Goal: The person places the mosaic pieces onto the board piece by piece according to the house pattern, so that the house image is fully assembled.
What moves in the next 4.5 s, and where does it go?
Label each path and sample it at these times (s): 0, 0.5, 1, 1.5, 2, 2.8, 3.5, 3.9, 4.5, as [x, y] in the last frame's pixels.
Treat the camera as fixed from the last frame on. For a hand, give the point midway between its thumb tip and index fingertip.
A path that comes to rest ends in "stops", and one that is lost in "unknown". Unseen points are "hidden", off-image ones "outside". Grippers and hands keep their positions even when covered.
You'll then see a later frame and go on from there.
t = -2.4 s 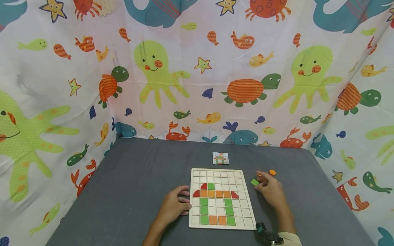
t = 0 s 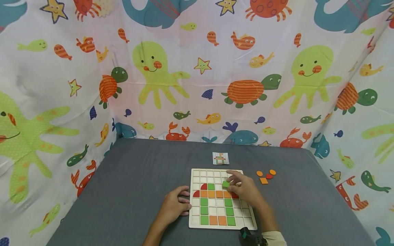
green square tile: [226, 184] [220, 187] stops
right hand: [228, 178] [222, 180] [220, 181] [221, 180] [234, 175] [257, 171] [264, 172] stops

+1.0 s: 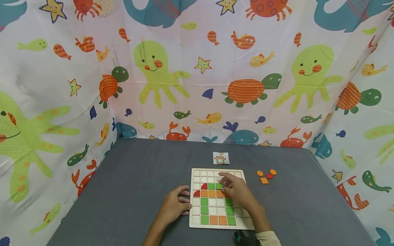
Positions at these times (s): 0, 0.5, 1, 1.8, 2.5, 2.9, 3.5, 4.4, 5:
right hand: [221, 180] [222, 179] [234, 174] [258, 170] [265, 171] [268, 172] [268, 170] [271, 172] [267, 171]

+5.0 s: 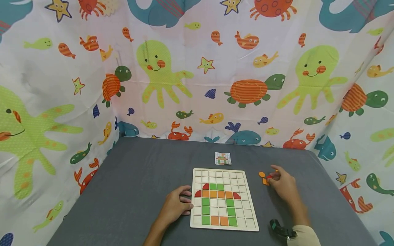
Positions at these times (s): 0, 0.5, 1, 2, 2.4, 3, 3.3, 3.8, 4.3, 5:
red quarter-circle tile: [270, 177] [258, 176] [246, 179] [230, 185] [229, 187] stops
right hand: [270, 172] [258, 170] [245, 174] [228, 179] [228, 180] [227, 181] [229, 179] [241, 175] [254, 175] [264, 177]

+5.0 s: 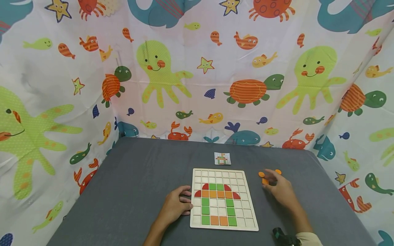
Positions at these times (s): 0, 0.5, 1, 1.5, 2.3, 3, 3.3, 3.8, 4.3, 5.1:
orange square tile: [265, 182] [264, 183] [262, 182] [250, 180] [231, 180] [224, 180] [222, 181] stops
right hand: [263, 177] [265, 178] [263, 178] [252, 175] [233, 174] [225, 175] [223, 175] [221, 174] [222, 173] [239, 169]

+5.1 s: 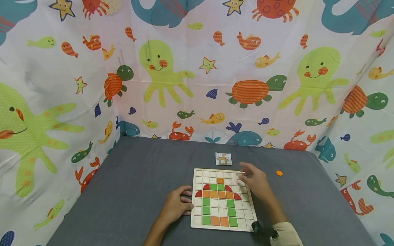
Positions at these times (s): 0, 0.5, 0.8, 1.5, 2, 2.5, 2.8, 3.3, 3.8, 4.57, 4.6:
orange round tile: hidden hidden hidden [262, 176] [260, 178] [259, 178] [255, 177] [244, 173] [233, 173] [224, 175] [224, 174]
right hand: [241, 169] [251, 169] [255, 170] [260, 172] [261, 173] [260, 173] [255, 171] [245, 168] [234, 167] [224, 169] [224, 169]

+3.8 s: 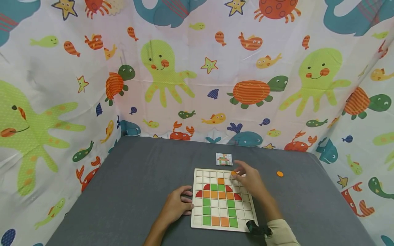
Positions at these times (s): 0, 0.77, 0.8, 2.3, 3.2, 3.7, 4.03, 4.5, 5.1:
orange round tile: [234, 173] [224, 175] [224, 175] [220, 174] stops
right hand: [235, 168] [225, 169] [225, 169] [226, 167] [251, 161] [265, 161] [271, 164] [277, 168] [280, 170]

